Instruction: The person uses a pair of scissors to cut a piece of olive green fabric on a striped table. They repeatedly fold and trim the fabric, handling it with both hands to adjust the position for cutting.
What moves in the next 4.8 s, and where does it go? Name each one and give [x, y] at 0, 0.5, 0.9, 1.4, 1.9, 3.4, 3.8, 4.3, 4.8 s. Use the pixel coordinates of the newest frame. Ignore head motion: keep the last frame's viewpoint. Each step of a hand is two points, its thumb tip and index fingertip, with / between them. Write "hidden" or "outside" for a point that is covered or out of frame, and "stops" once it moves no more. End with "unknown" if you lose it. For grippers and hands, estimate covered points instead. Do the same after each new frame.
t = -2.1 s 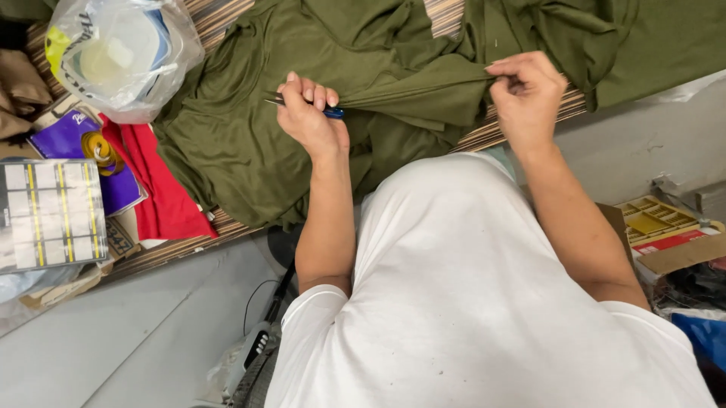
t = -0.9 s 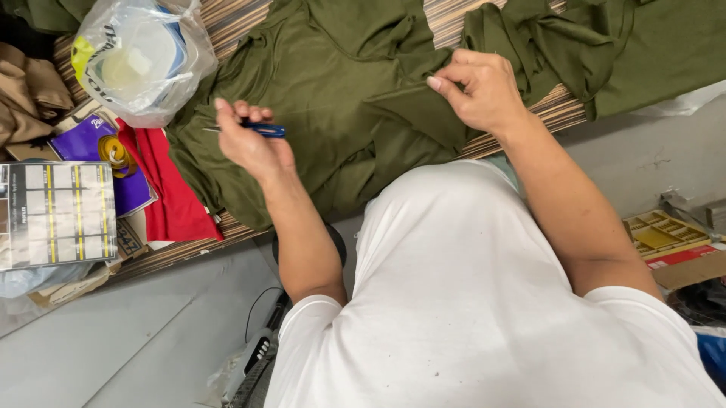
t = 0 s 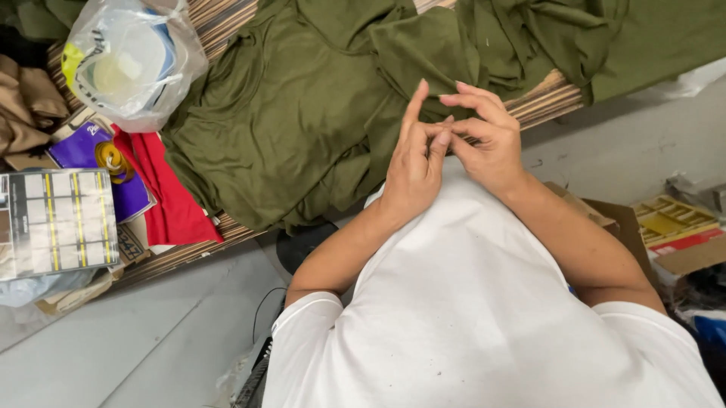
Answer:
blue-handled thread snips: [314, 157] [434, 172] [327, 17] [342, 7] [351, 115] [411, 134] [374, 115] [424, 119] [430, 149]
crumpled olive green shirt: [459, 57] [459, 57] [459, 57] [472, 49] [473, 64] [496, 33] [487, 39] [495, 38] [501, 44]
left hand: [443, 134]/[449, 132] [451, 145]/[462, 136] [344, 6]/[344, 5] [360, 5]/[347, 31] [343, 76]/[354, 83] [419, 123]/[419, 122] [400, 91]/[384, 121] [439, 94]/[425, 115] [460, 142]/[427, 154]
right hand: [438, 129]/[438, 126] [487, 111]/[491, 119] [597, 162]/[603, 190] [511, 93]/[516, 75] [482, 64]/[483, 70] [440, 87]/[446, 82] [454, 95]/[459, 96] [444, 115]/[455, 110] [475, 113]/[475, 119]

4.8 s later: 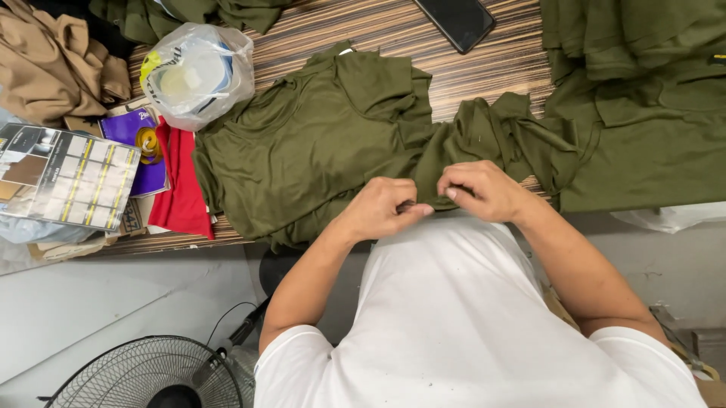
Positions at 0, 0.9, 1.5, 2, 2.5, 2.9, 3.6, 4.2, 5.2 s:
blue-handled thread snips: [403, 207] [360, 201] [361, 173] [370, 166] [405, 204] [363, 209] [330, 180] [392, 197] [429, 187]
crumpled olive green shirt: [482, 142] [476, 138] [472, 137] [476, 138] [472, 135] [458, 153] [470, 140] [476, 138] [476, 138]
left hand: [428, 209]/[400, 211] [391, 198]/[363, 207] [332, 144]/[355, 161] [335, 128]/[359, 147] [423, 201]/[410, 205] [383, 211]/[362, 216] [352, 178]/[345, 183] [417, 184]/[424, 169] [435, 152]/[447, 157]
right hand: [448, 189]/[448, 195] [430, 190]/[433, 194] [419, 174]/[423, 176] [402, 175]/[406, 176] [429, 178]/[439, 186] [455, 161]/[462, 173] [421, 184]/[423, 183] [409, 203]/[411, 157] [580, 256]/[583, 248]

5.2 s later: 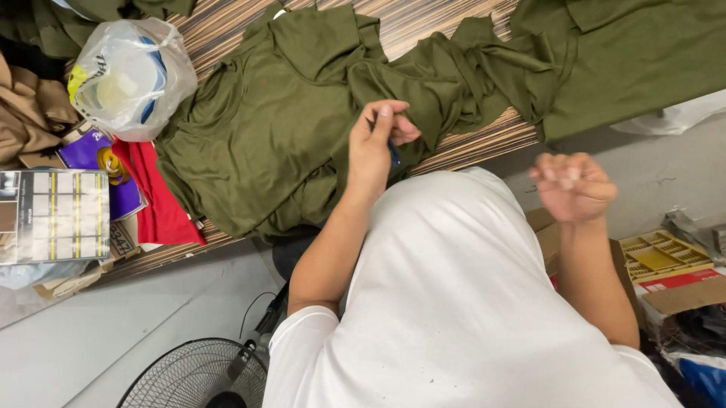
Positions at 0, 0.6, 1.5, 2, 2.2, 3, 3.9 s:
blue-handled thread snips: [391, 150] [370, 169] [327, 208] [310, 170] [287, 155] [383, 150] [384, 151]
crumpled olive green shirt: [442, 85] [438, 87] [410, 144] [391, 115] [392, 119] [397, 99] [398, 101]
left hand: [388, 110]/[404, 112] [410, 91]/[392, 76] [332, 201]/[343, 178] [325, 148]/[326, 141] [297, 147]/[285, 130] [390, 161]/[372, 130] [392, 158]/[374, 131]
right hand: [567, 186]/[568, 177] [697, 240]/[701, 247] [400, 178]/[393, 115] [398, 114]/[396, 125] [399, 104]/[395, 115] [399, 128]/[390, 124] [399, 140]/[392, 126]

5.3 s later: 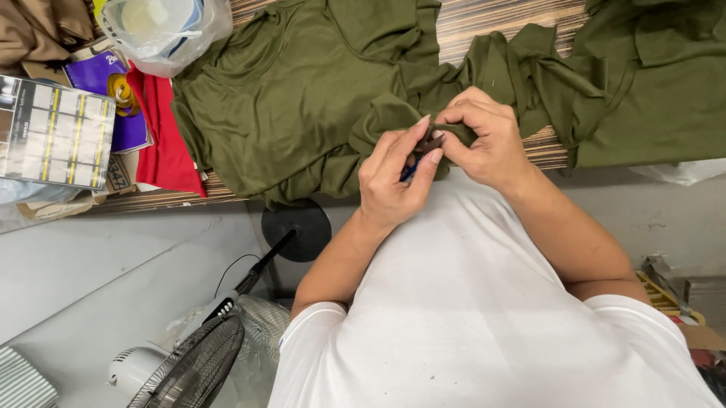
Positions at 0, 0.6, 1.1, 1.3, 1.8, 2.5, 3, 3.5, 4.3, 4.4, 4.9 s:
blue-handled thread snips: [420, 155] [412, 153] [403, 161] [397, 163] [395, 172] [395, 163] stops
crumpled olive green shirt: [442, 91] [433, 95] [428, 107] [422, 110] [414, 109] [416, 104] [417, 103] [416, 105] [420, 106] stops
left hand: [437, 149]/[423, 119] [429, 153]/[421, 122] [417, 163]/[412, 135] [411, 165]/[405, 137] [407, 170]/[401, 139] [408, 164]/[401, 131] [406, 161]/[399, 127] [410, 165]/[399, 134] [411, 162]/[405, 132] stops
right hand: [434, 128]/[436, 128] [444, 128]/[436, 131] [436, 137]/[429, 142] [433, 140]/[426, 141] [432, 142]/[419, 127] [433, 146]/[422, 127] [433, 142]/[422, 126] [419, 145]/[416, 145] [432, 137]/[420, 131] stops

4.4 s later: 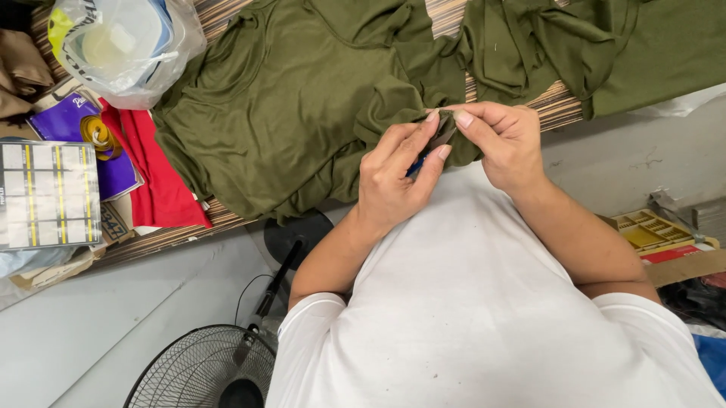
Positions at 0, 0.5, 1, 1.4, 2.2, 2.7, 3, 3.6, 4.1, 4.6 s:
blue-handled thread snips: [427, 150] [423, 146] [431, 148] [430, 153] [404, 159] [431, 127] [399, 124] [433, 105] [452, 129] [431, 107]
crumpled olive green shirt: [442, 82] [445, 78] [454, 81] [454, 80] [456, 78] [462, 83] [456, 83] [469, 80] [467, 79] [467, 89]
left hand: [443, 145]/[435, 113] [441, 142]/[433, 111] [451, 145]/[442, 115] [450, 148]/[439, 122] [437, 145]/[418, 116] [453, 122]/[440, 99] [418, 111]/[415, 99] [459, 97]/[457, 95] [473, 123]/[481, 92] [452, 98]/[447, 104]
right hand: [457, 113]/[441, 109] [455, 111]/[439, 106] [454, 120]/[447, 116] [452, 120]/[454, 124] [465, 124]/[456, 124] [476, 121]/[474, 54] [468, 107]/[462, 64] [462, 123]/[460, 62] [460, 124]/[457, 62] [456, 127]/[454, 81]

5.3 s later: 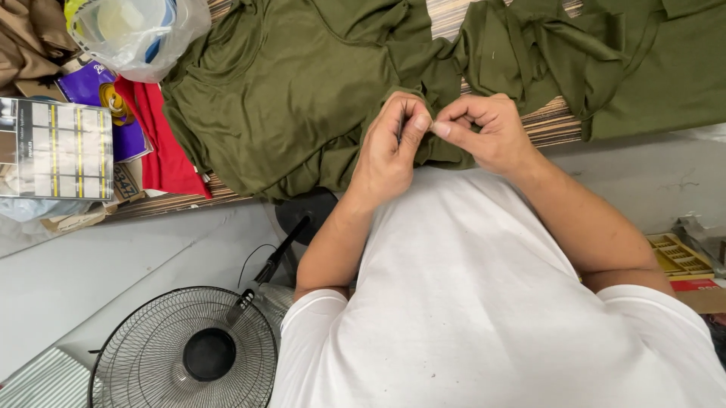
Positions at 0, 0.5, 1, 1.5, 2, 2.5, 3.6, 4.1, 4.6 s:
blue-handled thread snips: [402, 128] [398, 131] [368, 132] [354, 148] [419, 147] [404, 137] [391, 127] [369, 129] [322, 179]
crumpled olive green shirt: [442, 86] [445, 86] [441, 89] [434, 81] [440, 82] [444, 82] [443, 85] [433, 101] [423, 110]
left hand: [420, 112]/[425, 124] [421, 117]/[427, 127] [390, 110]/[399, 121] [396, 140]/[400, 144] [448, 135]/[432, 110] [433, 135]/[429, 122] [416, 110]/[419, 113] [381, 100]/[387, 106] [346, 152]/[354, 155]
right hand: [437, 129]/[437, 122] [430, 148]/[435, 129] [424, 140]/[426, 135] [426, 127]/[431, 124] [426, 131]/[438, 127] [432, 142]/[441, 116] [436, 125]/[439, 114] [447, 138]/[451, 129] [424, 149]/[420, 150]

